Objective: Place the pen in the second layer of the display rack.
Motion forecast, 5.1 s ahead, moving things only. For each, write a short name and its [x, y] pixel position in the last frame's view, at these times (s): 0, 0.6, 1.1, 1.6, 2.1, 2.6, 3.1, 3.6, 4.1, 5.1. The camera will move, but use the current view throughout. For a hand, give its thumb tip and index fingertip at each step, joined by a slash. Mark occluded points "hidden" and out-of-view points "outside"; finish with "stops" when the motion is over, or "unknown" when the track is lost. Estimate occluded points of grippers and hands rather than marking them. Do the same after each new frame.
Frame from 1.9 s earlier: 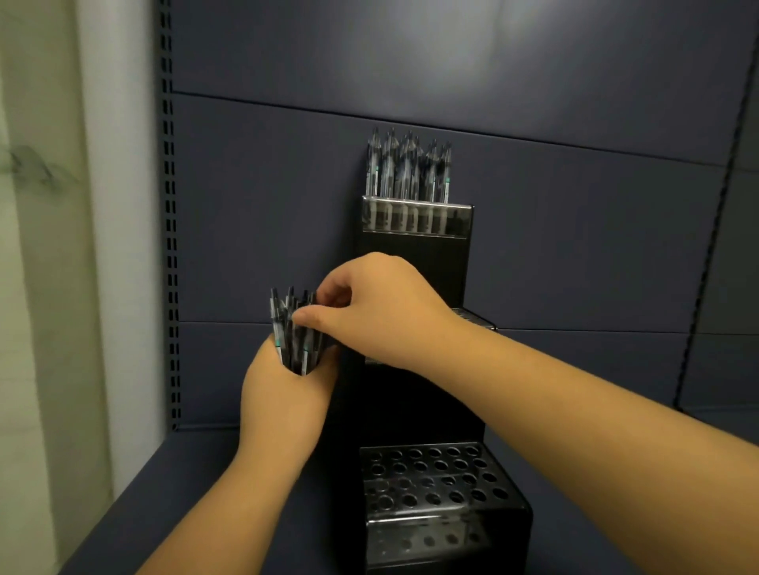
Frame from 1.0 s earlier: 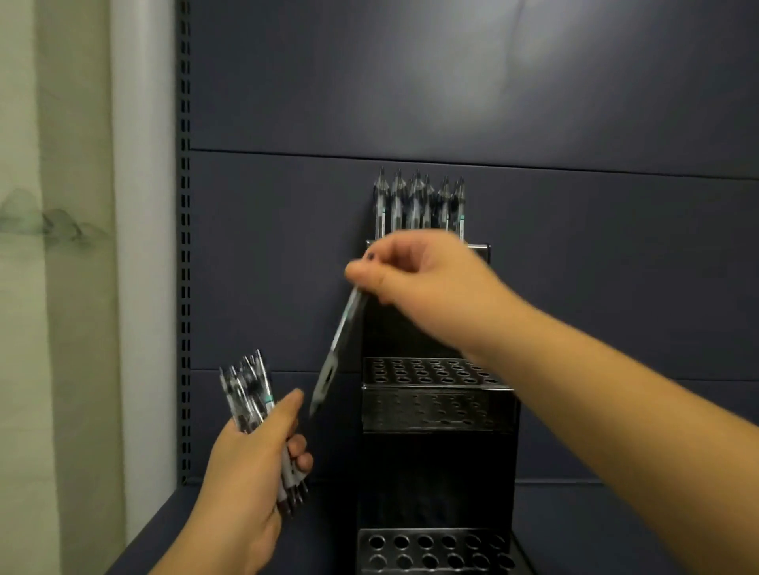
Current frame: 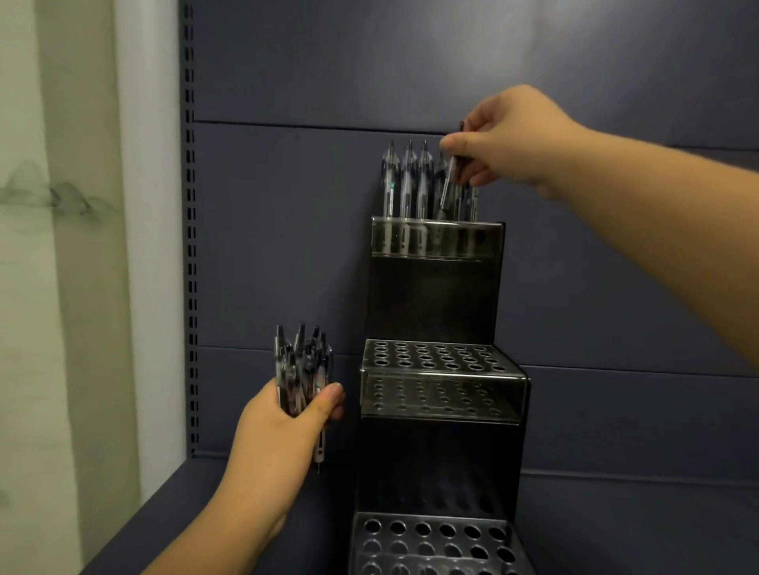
bunch of black gel pens: [302, 379] [328, 278] [309, 252] [300, 292] [302, 277] [288, 271] [297, 300] stops
black gel pen: [451, 175] [451, 182] [446, 186] [439, 196] [439, 196] hidden hidden hidden hidden hidden
black gel pen: hidden hidden hidden hidden hidden [310, 263] [508, 99] [473, 162] [463, 195] [459, 194]
left hand: [333, 382]/[330, 380] [360, 282]/[354, 276] [341, 257]/[336, 255] [333, 294]/[328, 291] [314, 318]/[322, 322] [326, 294]/[315, 296] [333, 321]/[319, 329] [327, 329]/[310, 344] [330, 327]/[316, 343] [339, 319]/[326, 318]
right hand: [444, 140]/[462, 153] [444, 141]/[458, 155] [438, 144]/[458, 155] [449, 138]/[474, 127] [281, 295]/[327, 321] [307, 225]/[340, 264] [521, 56]/[516, 81] [465, 137]/[474, 155] [455, 174]/[477, 196] [317, 307]/[318, 312]

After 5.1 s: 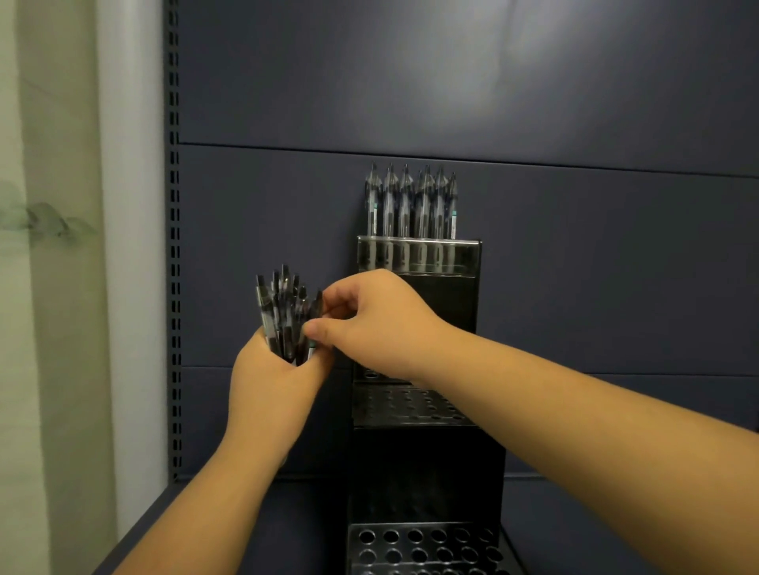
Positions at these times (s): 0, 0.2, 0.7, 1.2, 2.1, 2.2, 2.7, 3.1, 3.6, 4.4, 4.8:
bunch of black gel pens: [286, 318] [288, 322] [278, 325] [284, 330] [291, 331] [294, 332] [296, 331] [290, 323] [301, 326] [294, 331] [297, 333]
black gel pen: [313, 328] [323, 313] [503, 130] [474, 185] [459, 212] [461, 212] [463, 209] [463, 209] hidden hidden hidden
black gel pen: hidden hidden hidden hidden hidden hidden hidden hidden [372, 245] [485, 172] [465, 198]
left hand: [329, 335]/[316, 334] [331, 336]/[314, 341] [312, 335]/[301, 355] [314, 343]/[302, 363] [321, 344]/[301, 371] [323, 346]/[303, 373] [324, 345]/[307, 370] [324, 344]/[321, 353] [330, 331]/[323, 350] [320, 346]/[303, 378] [322, 350]/[307, 379]
right hand: [308, 324]/[309, 328] [328, 298]/[330, 303] [525, 93]/[507, 95] [475, 149]/[477, 151] [456, 187]/[466, 174] [458, 188]/[469, 175] [447, 239]/[452, 224] [293, 328]/[323, 334] [391, 217]/[381, 203] [487, 156]/[481, 149] [466, 175]/[456, 172]

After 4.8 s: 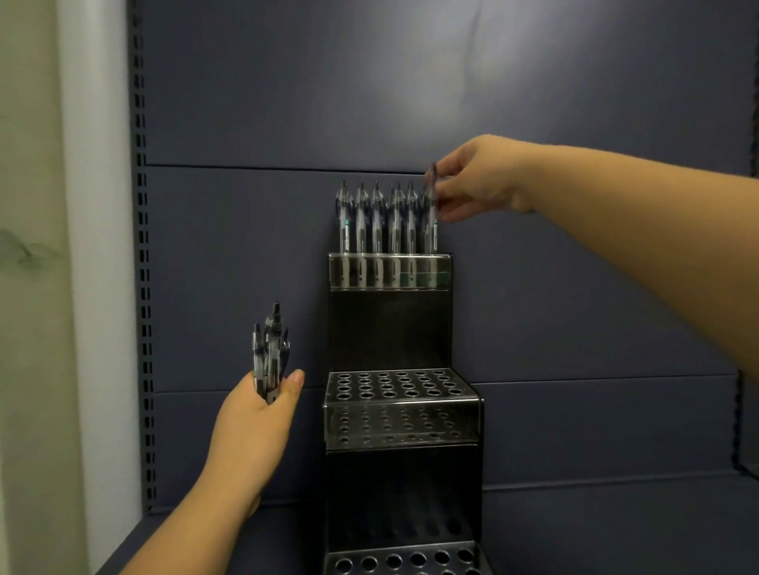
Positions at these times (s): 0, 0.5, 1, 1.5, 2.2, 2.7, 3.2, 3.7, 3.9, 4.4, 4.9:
bunch of black gel pens: [270, 354] [274, 355] [275, 348] [274, 351] [269, 354] [271, 356] [274, 356] [277, 357] [274, 354] [285, 343] [302, 339]
black gel pen: [433, 213] [434, 225] stops
black gel pen: hidden hidden hidden [289, 344] [366, 180] [340, 208] [345, 212] [344, 223] stops
left hand: [296, 370]/[282, 402] [301, 371]/[277, 403] [301, 362]/[291, 392] [303, 356]/[309, 368] [294, 363]/[285, 391] [295, 365]/[284, 393] [299, 366]/[286, 394] [301, 367]/[288, 398] [297, 364]/[290, 389] [300, 368]/[297, 372] [312, 364]/[314, 360]
right hand: [436, 190]/[426, 187] [438, 230]/[442, 220] [318, 339]/[329, 313] [284, 332]/[277, 333] [363, 157]/[372, 157] [331, 194]/[347, 201] [331, 196]/[354, 215] [321, 214]/[353, 198] [313, 267]/[332, 265] [295, 353]/[320, 339] [305, 341]/[322, 335]

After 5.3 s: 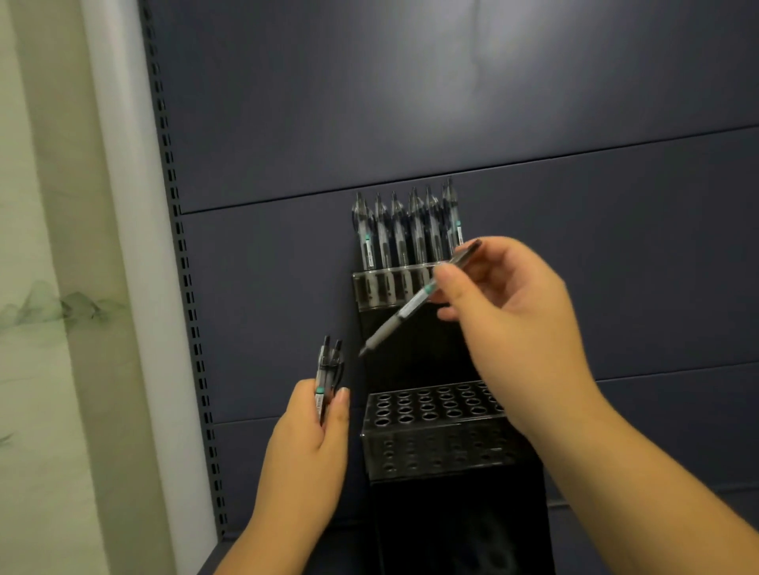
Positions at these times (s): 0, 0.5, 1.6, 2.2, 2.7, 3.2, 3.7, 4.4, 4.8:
bunch of black gel pens: [327, 377] [328, 383] [323, 378] [313, 373] [313, 363] hidden hidden hidden hidden
black gel pen: [420, 298] [400, 193] [380, 238] stops
black gel pen: hidden hidden hidden hidden [325, 357] [375, 252] [414, 194] [397, 219] [401, 236]
black gel pen: hidden hidden hidden hidden [311, 364] [308, 371] [317, 381] [327, 381] [332, 382]
left hand: [346, 389]/[345, 409] [344, 392]/[346, 411] [338, 388]/[339, 408] [320, 388]/[326, 417] [324, 378]/[343, 393] [323, 378]/[342, 395] [322, 387]/[335, 415] [331, 388]/[339, 417] [336, 390]/[344, 420]
right hand: [439, 267]/[444, 261] [405, 155]/[408, 160] [373, 214]/[379, 214] [347, 275]/[358, 276] [318, 365]/[318, 374] [385, 208]/[377, 214] [415, 157]/[418, 157] [391, 194]/[404, 202] [395, 208]/[407, 215]

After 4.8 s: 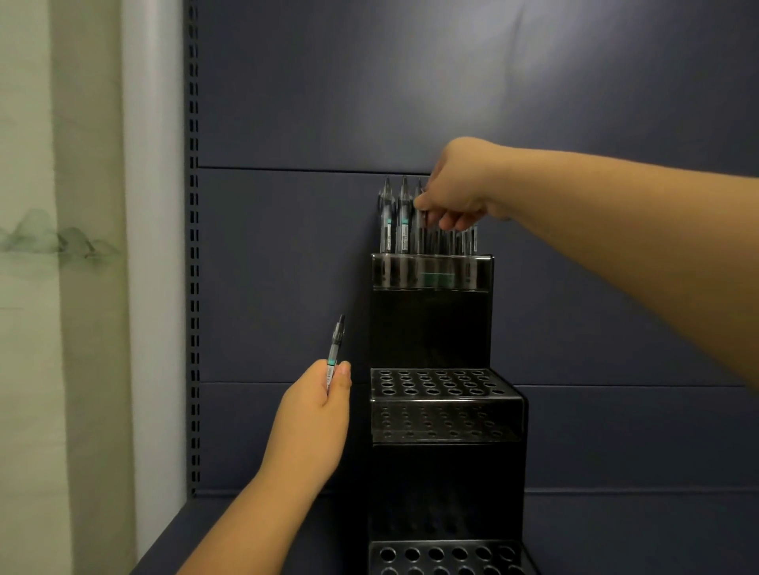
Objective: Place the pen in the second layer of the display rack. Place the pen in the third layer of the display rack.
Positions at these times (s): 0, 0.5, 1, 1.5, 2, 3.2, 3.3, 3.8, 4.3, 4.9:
black gel pen: [336, 353] [331, 348] [336, 337] [469, 180] [444, 212] [440, 226] [438, 230] [438, 230] [438, 230] hidden
left hand: [341, 360]/[342, 391] [336, 358]/[337, 384] [344, 350]/[351, 371] [349, 367]/[355, 375] [348, 378]/[356, 386] [345, 397]/[350, 391] [346, 403]/[351, 391] [306, 321]/[305, 303] outside outside
right hand: [419, 199]/[429, 208] [363, 307]/[376, 312] [329, 317]/[338, 330] [480, 148]/[484, 172] [438, 193]/[454, 210] [438, 210]/[457, 232] [443, 209]/[458, 220] [616, 397]/[613, 371] outside outside

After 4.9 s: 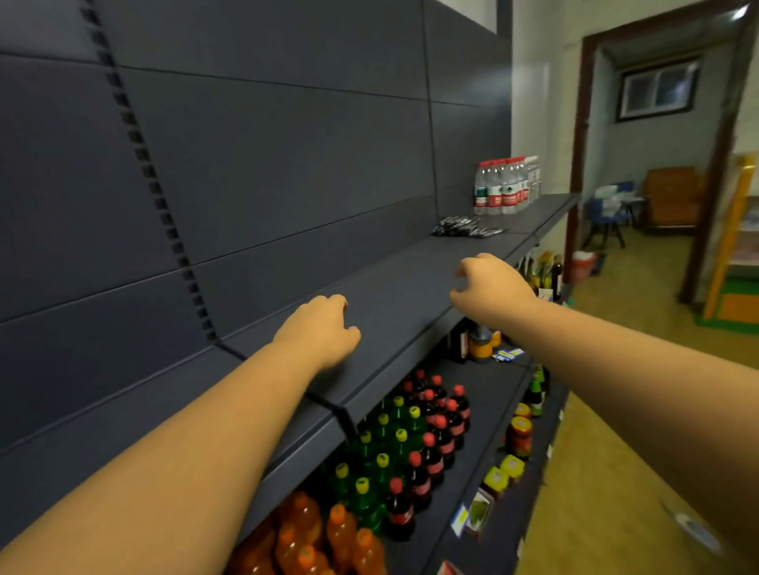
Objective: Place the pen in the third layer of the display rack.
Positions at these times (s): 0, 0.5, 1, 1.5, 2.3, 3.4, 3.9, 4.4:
left hand: [353, 325]/[343, 303] [446, 272]/[430, 256] [493, 248]/[476, 237] [513, 234]/[492, 230] [481, 234]/[468, 223] [486, 233]/[481, 230] [489, 228]/[488, 226] [489, 229]/[488, 226]
right hand: [454, 287]/[462, 279] [518, 259]/[523, 246] [542, 238]/[543, 230] [543, 220]/[541, 216] [492, 207]/[486, 204] [499, 209]/[491, 207] stops

